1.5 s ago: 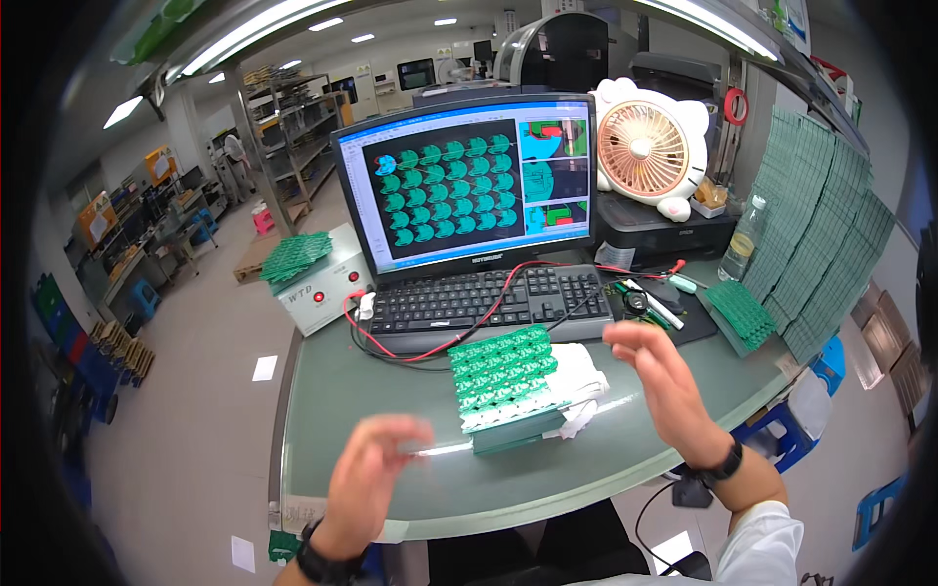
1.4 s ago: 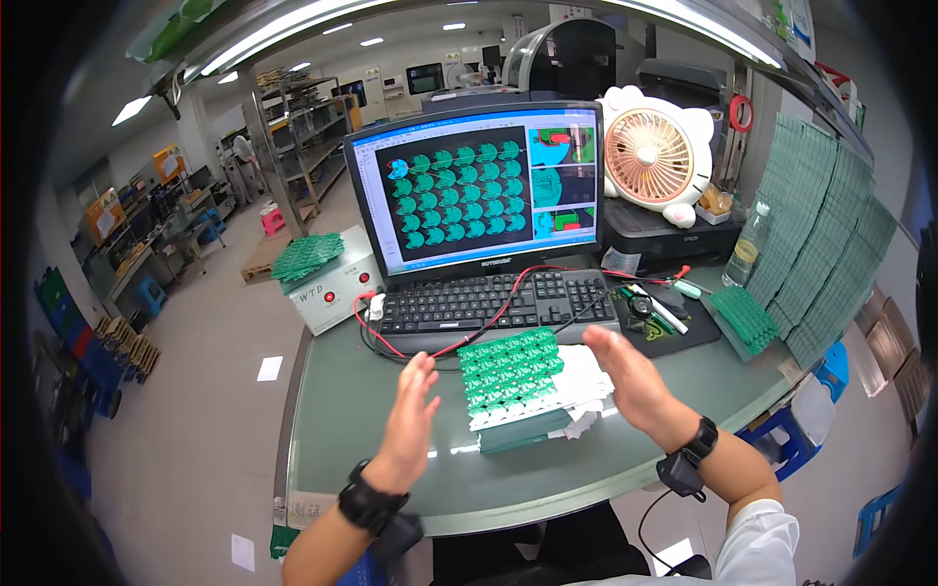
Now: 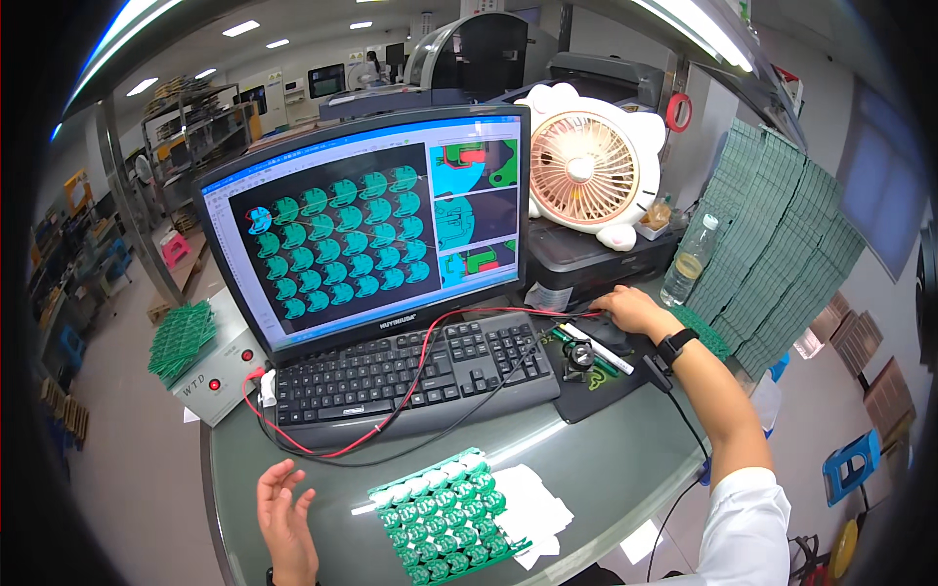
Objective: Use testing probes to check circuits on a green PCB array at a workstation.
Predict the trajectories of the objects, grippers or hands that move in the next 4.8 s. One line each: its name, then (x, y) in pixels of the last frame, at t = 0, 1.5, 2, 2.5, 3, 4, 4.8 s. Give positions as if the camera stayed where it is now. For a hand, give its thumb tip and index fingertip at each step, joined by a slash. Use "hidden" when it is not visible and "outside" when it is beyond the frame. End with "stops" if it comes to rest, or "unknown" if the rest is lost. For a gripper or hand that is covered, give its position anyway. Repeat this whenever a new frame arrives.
red test probe: hidden (613, 301) (502, 432) (337, 572) outside outside outside
gray test probe: hidden (592, 299) (379, 490) (346, 447) (321, 410) (384, 540) (351, 545)
left hand: (287, 490)/(286, 465) (217, 467)/(224, 441) (251, 523)/(256, 412) (263, 504)/(281, 452) (144, 486)/(168, 453) (179, 521)/(166, 482) (272, 529)/(301, 492)
right hand: (612, 317)/(597, 309) (562, 181)/(541, 164) (162, 340)/(162, 309) (219, 408)/(215, 378) (253, 298)/(240, 274) (313, 400)/(273, 336) (295, 448)/(265, 416)

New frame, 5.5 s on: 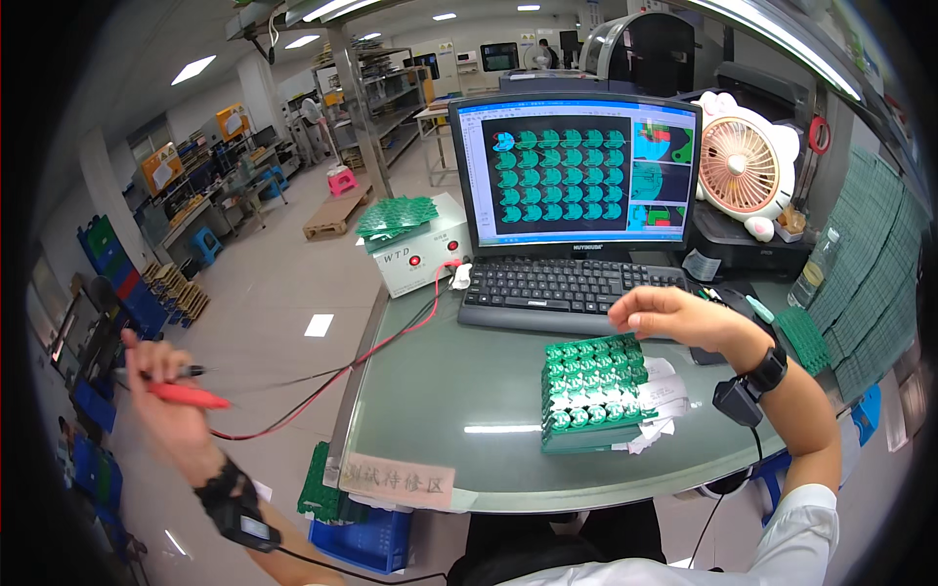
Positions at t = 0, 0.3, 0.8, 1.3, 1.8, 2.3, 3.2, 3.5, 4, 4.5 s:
red test probe: (185, 396) (443, 384) (484, 402) stops
gray test probe: (169, 374) (429, 369) (484, 386) stops
crumpled white tissue: (462, 275) (462, 275) (462, 275) (459, 264) (586, 295) (544, 261) (396, 301) (493, 312) (402, 313) (435, 314)
left hand: (141, 346)/(143, 326) (390, 342)/(405, 350) (435, 348)/(437, 336) (444, 264)/(442, 264) (567, 285)/(559, 270) (522, 269)/(529, 252) (388, 313)/(390, 304) (475, 324)/(476, 320) (388, 311)/(398, 308) (422, 298)/(436, 300)
right hand: (631, 322)/(614, 320) (660, 347)/(642, 339) (698, 348)/(684, 344) (723, 346)/(710, 343) (612, 292)/(601, 276) (637, 281)/(634, 270) (748, 331)/(744, 332) (746, 340)/(743, 340) (741, 332)/(737, 335) (777, 335)/(770, 339)

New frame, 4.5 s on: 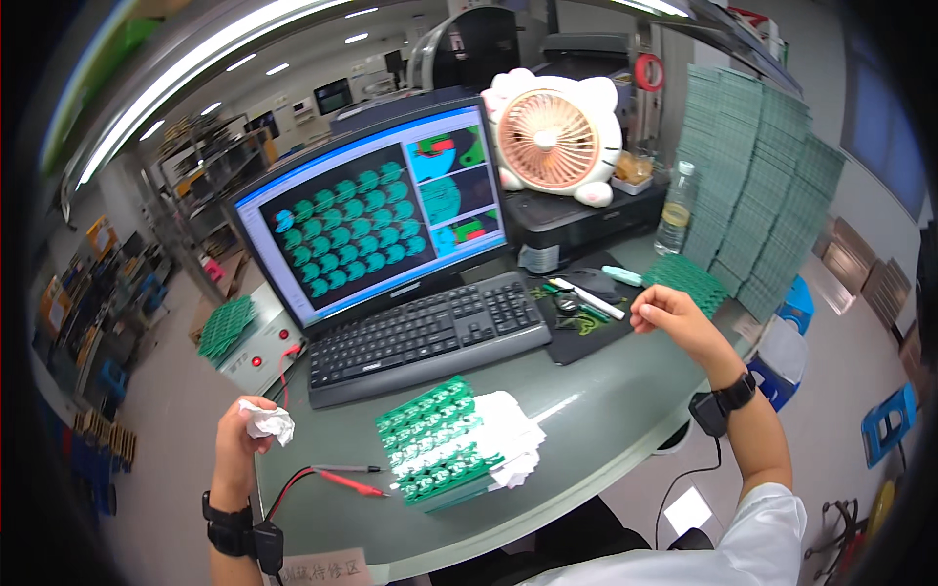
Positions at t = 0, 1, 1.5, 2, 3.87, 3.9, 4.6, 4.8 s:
crumpled white tissue: (268, 423) (549, 467) (584, 443) (551, 259) (753, 337) (753, 340) hidden hidden
left hand: (254, 412)/(267, 409) (511, 454)/(497, 439) (518, 499)/(510, 468) (383, 555)/(376, 540) (391, 549)/(389, 539) (391, 549)/(388, 539) (369, 545)/(359, 534) (353, 541)/(338, 527)
right hand: (642, 306)/(636, 311) (579, 466)/(557, 440) (596, 422)/(577, 411) (568, 256)/(559, 257) (761, 344)/(758, 332) (762, 347)/(759, 337) (681, 426)/(680, 420) (677, 435)/(671, 426)

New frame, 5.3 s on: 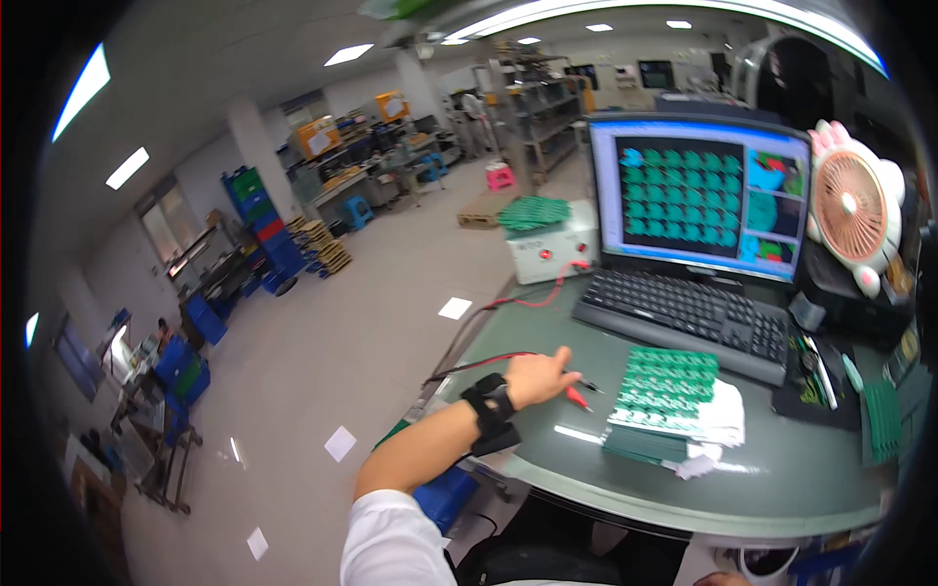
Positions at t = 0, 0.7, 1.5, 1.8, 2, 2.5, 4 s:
red test probe: (572, 393) (491, 394) (490, 356) (495, 325) (499, 333) (502, 338) (514, 342)
gray test probe: (582, 381) (538, 357) (483, 326) (492, 321) (494, 326) (500, 332) (512, 332)
left hand: (577, 377)/(561, 361) (515, 364)/(510, 362) (477, 312)/(489, 324) (485, 297)/(493, 291) (494, 305)/(507, 302) (490, 310)/(502, 310) (500, 316)/(519, 315)
right hand: outside (699, 567)/(677, 549) (836, 377)/(838, 373) (822, 399)/(835, 384) (831, 400)/(839, 387) (827, 403)/(840, 396) (827, 372)/(838, 373)

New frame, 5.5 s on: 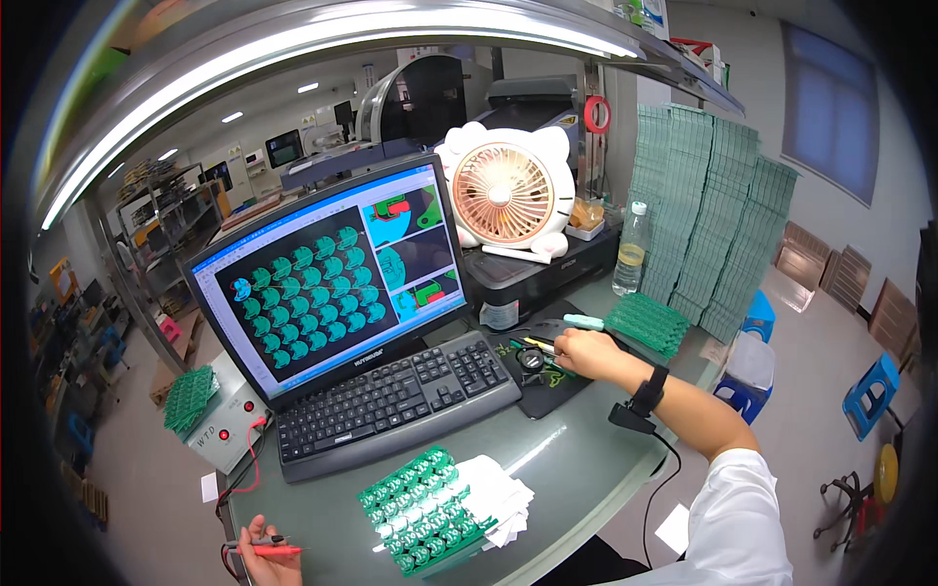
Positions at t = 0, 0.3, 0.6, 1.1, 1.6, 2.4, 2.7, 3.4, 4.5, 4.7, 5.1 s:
red test probe: (273, 551) (275, 549) (274, 548) (271, 555) (275, 562) (276, 479) (274, 475) (310, 519) (324, 476) (289, 451) (298, 460)
gray test probe: (261, 542) (264, 540) (260, 540) (249, 549) (245, 545) (260, 474) (258, 472) (295, 504) (303, 462) (273, 448) (283, 458)
green pen: (536, 356) (537, 354) (540, 346) (563, 335) (444, 432) (441, 445) stops
slim silver and yellow tool: (545, 347) (545, 348) (546, 346) (553, 341) (457, 438) hidden hidden hidden (452, 461) (472, 452) (472, 447)
left hand: (240, 528)/(254, 518) (245, 525)/(259, 518) (245, 526)/(259, 517) (238, 530)/(241, 514) (248, 530)/(256, 521) (252, 465)/(272, 448) (252, 463)/(272, 448) (274, 497)/(308, 466) (307, 449)/(322, 452) (271, 433)/(284, 427) (283, 440)/(293, 440)
right hand: (561, 359)/(565, 353) (560, 361)/(567, 351) (561, 362)/(564, 351) (586, 355)/(591, 345) (485, 436)/(482, 419) (494, 345)/(491, 328) (473, 337)/(472, 331) (526, 440)/(511, 424) (485, 467)/(479, 450) (484, 463)/(484, 446) (485, 417)/(483, 406)

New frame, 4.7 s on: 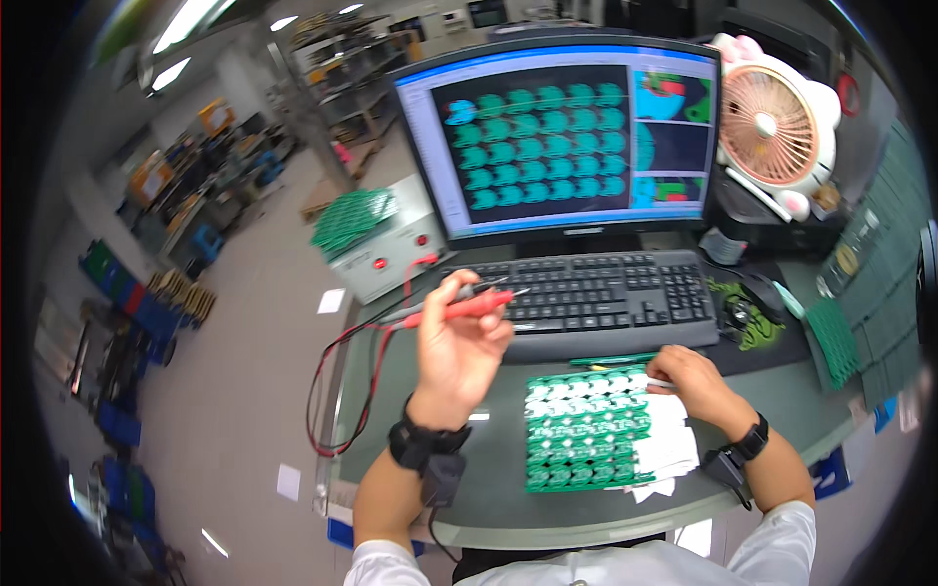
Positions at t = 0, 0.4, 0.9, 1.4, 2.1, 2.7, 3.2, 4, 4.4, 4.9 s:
red test probe: (466, 308) (467, 319) (483, 344) (503, 337) (465, 321) (443, 331) (602, 520) (328, 392) (459, 389) (494, 366)
gray test probe: (447, 299) (450, 312) (463, 340) (477, 338) (439, 325) (535, 448) (621, 544) (289, 366) (436, 370) (467, 350)
slim silver and yellow tool: (645, 379) (657, 378) (657, 378) (657, 378) (657, 378) (657, 378) (657, 378) (657, 378) (640, 375) (769, 335)
left hand: (451, 282)/(472, 279) (459, 292)/(473, 296) (463, 308)/(481, 318) (486, 305)/(504, 312) (446, 293)/(461, 299) (423, 298)/(445, 305) (637, 490)/(698, 475) (309, 350)/(335, 331) (445, 350)/(512, 359) (495, 335)/(542, 348)
right hand: (647, 394)/(656, 377) (680, 352)/(683, 338) (504, 548)/(457, 488) (493, 526)/(434, 471) (487, 500)/(415, 466) (528, 503)/(469, 445) (710, 237)/(629, 207) (686, 291)/(668, 301) (655, 379)/(656, 368) (779, 335)/(780, 329)

